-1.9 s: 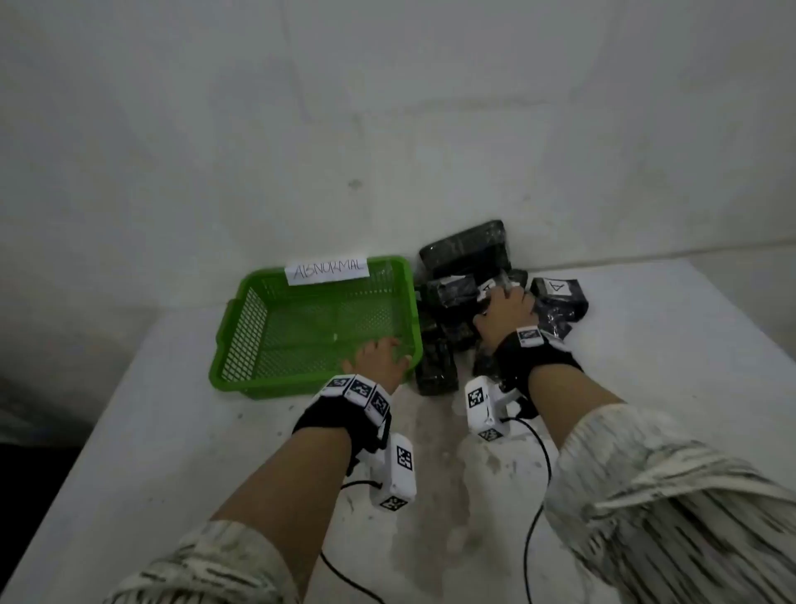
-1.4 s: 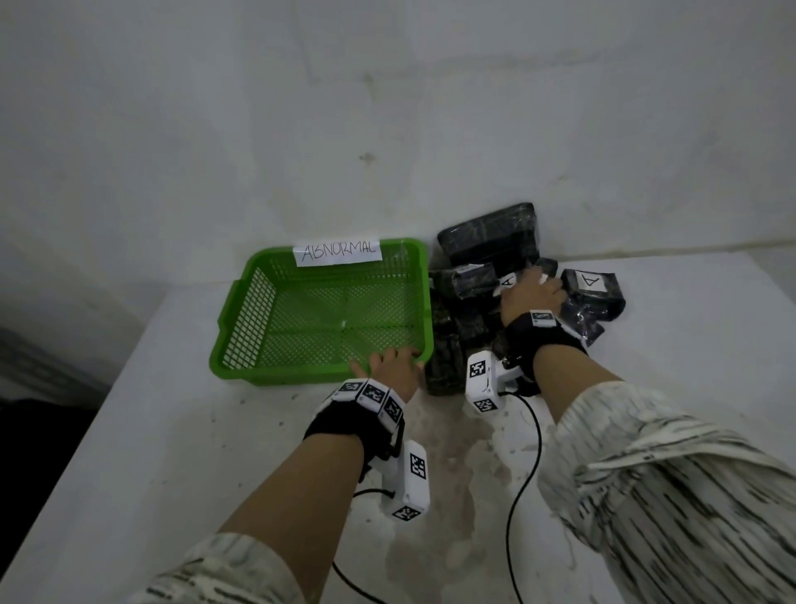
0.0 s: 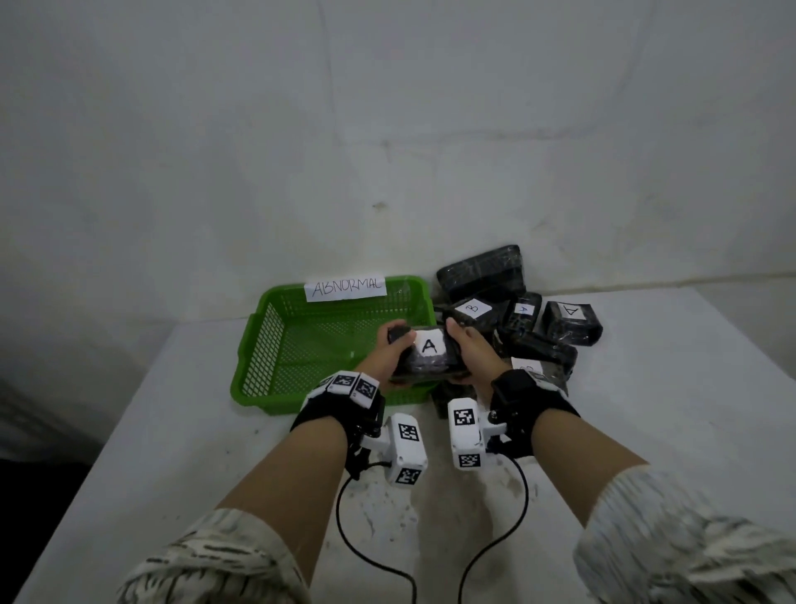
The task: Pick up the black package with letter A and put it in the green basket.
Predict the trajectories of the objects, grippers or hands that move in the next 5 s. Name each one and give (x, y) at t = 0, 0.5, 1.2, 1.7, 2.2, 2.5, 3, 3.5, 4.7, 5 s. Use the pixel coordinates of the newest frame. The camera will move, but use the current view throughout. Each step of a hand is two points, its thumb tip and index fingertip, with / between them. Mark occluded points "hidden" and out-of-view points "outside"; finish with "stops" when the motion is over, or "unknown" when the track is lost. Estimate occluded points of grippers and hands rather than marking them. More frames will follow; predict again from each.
flat black package labeled A: (428, 352) (403, 345) (389, 351) (402, 336) (393, 353) stops
left hand: (412, 333)/(407, 323) (392, 353)/(380, 311) (365, 333)/(372, 314) (389, 337)/(374, 320) (385, 332)/(373, 325) (388, 337)/(376, 326) (389, 350)/(379, 324) (387, 363)/(377, 325) (390, 335)/(385, 325) (388, 344)/(386, 328)
right hand: (445, 317)/(439, 335) (407, 344)/(424, 329) (373, 332)/(400, 325) (388, 333)/(414, 329) (387, 347)/(387, 341) (400, 320)/(379, 329) (392, 350)/(387, 339) (395, 370)/(388, 345) (400, 326)/(396, 329) (399, 344)/(397, 337)

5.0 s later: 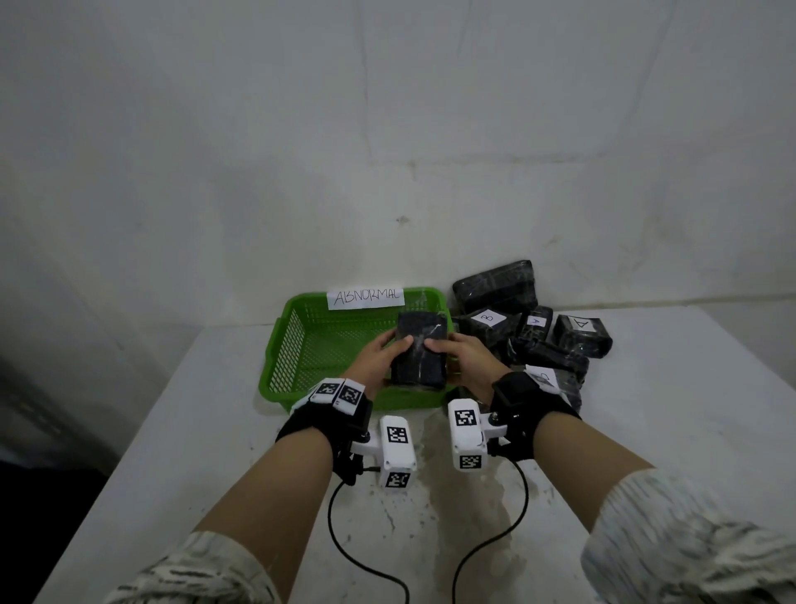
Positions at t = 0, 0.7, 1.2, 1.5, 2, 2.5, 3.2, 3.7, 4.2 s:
flat black package labeled A: (420, 349) (425, 349) (424, 353) (426, 349) (421, 357) (424, 369) (419, 361) (411, 357) (408, 368)
left hand: (413, 343)/(409, 331) (415, 365)/(407, 335) (411, 379)/(403, 342) (412, 376)/(404, 340) (411, 361)/(401, 336) (422, 343)/(419, 342) (416, 353)/(418, 342) (410, 361)/(419, 343) (414, 344)/(390, 329)
right hand: (423, 344)/(420, 338) (424, 369)/(424, 338) (426, 384)/(423, 339) (423, 378)/(424, 336) (434, 337)/(426, 339) (423, 342)/(437, 348) (413, 366)/(422, 341) (411, 377)/(416, 341) (417, 366)/(435, 331)

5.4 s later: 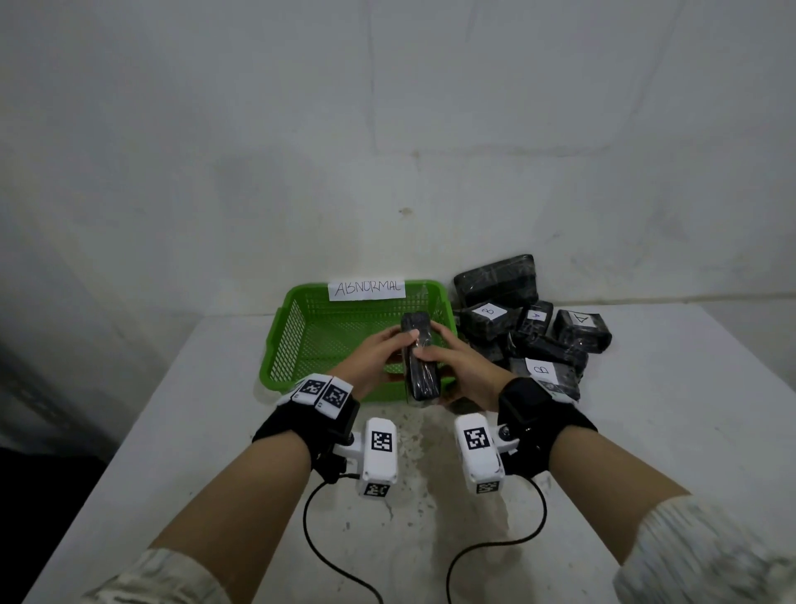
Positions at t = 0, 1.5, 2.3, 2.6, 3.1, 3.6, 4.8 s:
flat black package labeled A: (420, 357) (417, 353) (416, 357) (427, 356) (419, 340) (417, 344) (411, 339)
left hand: (417, 334)/(425, 334) (420, 339)/(406, 325) (383, 327)/(414, 380) (414, 344)/(409, 336) (407, 332)/(412, 336) (412, 342)/(403, 345) (397, 343)/(381, 324)
right hand: (411, 354)/(418, 321) (412, 345)/(407, 347) (402, 345)/(410, 352) (441, 321)/(440, 326) (430, 323)/(419, 341) (417, 328)/(416, 342) (419, 346)/(426, 334)

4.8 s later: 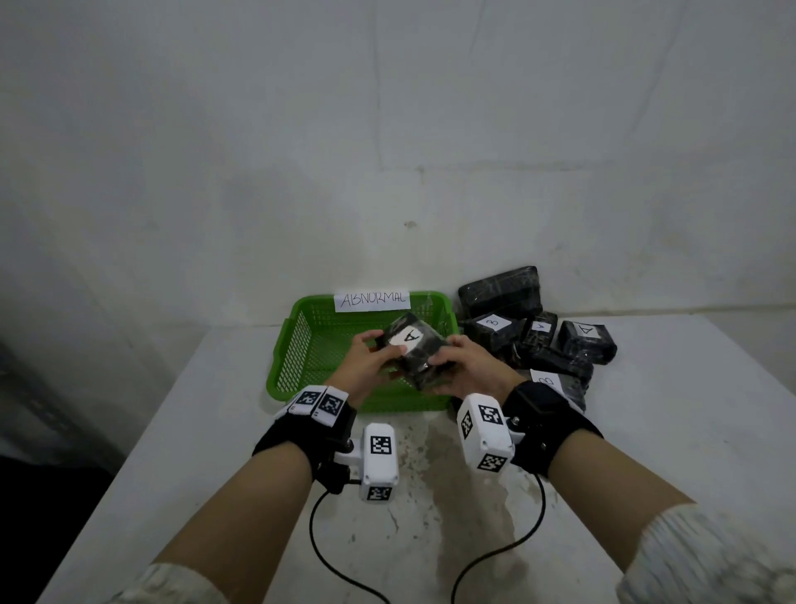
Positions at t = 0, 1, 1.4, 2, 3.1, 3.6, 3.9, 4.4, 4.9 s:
flat black package labeled A: (415, 350) (373, 354) (344, 330) (332, 335) stops
long black package labeled A: (540, 330) (540, 330) (540, 330) (540, 330) (540, 330) (543, 327) (543, 325) (561, 310) (508, 350)
left hand: (402, 354)/(386, 335) (345, 345)/(344, 339) (287, 335)/(275, 328) (288, 340)/(284, 328) (469, 339)/(450, 328) (464, 350)/(446, 326) (462, 352)/(445, 326) (488, 323)/(466, 309) (491, 329)/(483, 326)
right hand: (424, 357)/(431, 345) (392, 351)/(391, 358) (362, 323)/(364, 329) (346, 327)/(349, 334) (501, 313)/(509, 311) (539, 322)/(537, 324) (532, 326)/(532, 331) (549, 314)/(569, 304) (514, 314)/(513, 328)

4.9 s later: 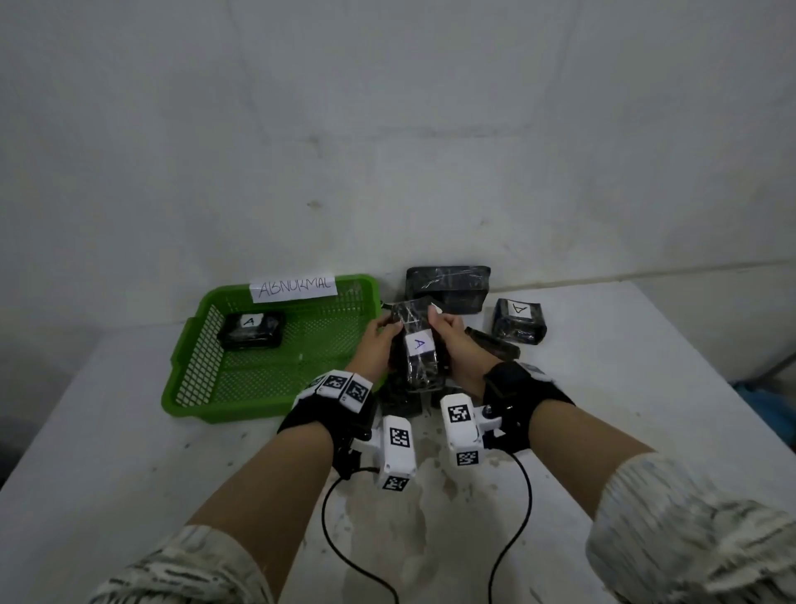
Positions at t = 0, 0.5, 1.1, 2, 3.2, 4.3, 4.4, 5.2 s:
long black package labeled A: (420, 345) (391, 343) (372, 334) (373, 322) (378, 345) (372, 323) (370, 323) (381, 334)
left hand: (401, 324)/(397, 318) (382, 320)/(372, 315) (365, 321)/(356, 307) (361, 328)/(356, 312) (369, 318)/(363, 320) (367, 329)/(356, 305) (365, 330)/(359, 306) (363, 316)/(369, 315)
right hand: (423, 308)/(426, 321) (398, 301)/(397, 308) (375, 302)/(370, 305) (364, 337)/(365, 313) (378, 313)/(384, 309) (365, 334)/(373, 304) (367, 329)/(375, 301) (378, 299)/(381, 297)

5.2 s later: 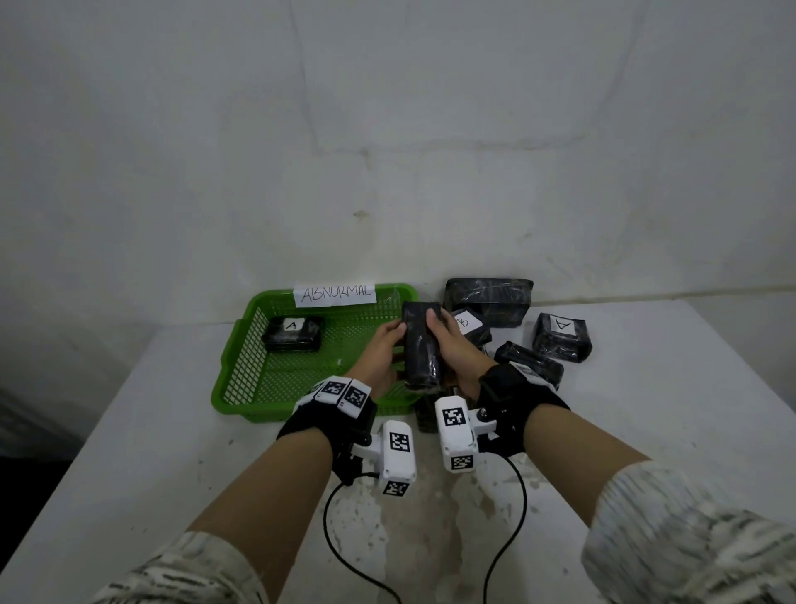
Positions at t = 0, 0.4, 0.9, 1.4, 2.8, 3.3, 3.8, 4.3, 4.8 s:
long black package labeled A: (423, 345) (417, 357) (421, 348) (422, 337) (424, 346) (410, 335) stops
left hand: (406, 326)/(412, 325) (412, 326)/(397, 322) (418, 346)/(411, 330) (411, 332)/(410, 323) (417, 320)/(427, 328) (403, 318)/(411, 322) (396, 309)/(412, 319) (408, 332)/(404, 319) (405, 343)/(399, 321)
right hand: (421, 310)/(423, 307) (419, 317)/(415, 323) (423, 322)/(443, 311) (419, 325)/(424, 316) (422, 316)/(423, 317) (414, 334)/(410, 327) (414, 321)/(410, 305) (414, 322)/(405, 315) (405, 352)/(401, 323)

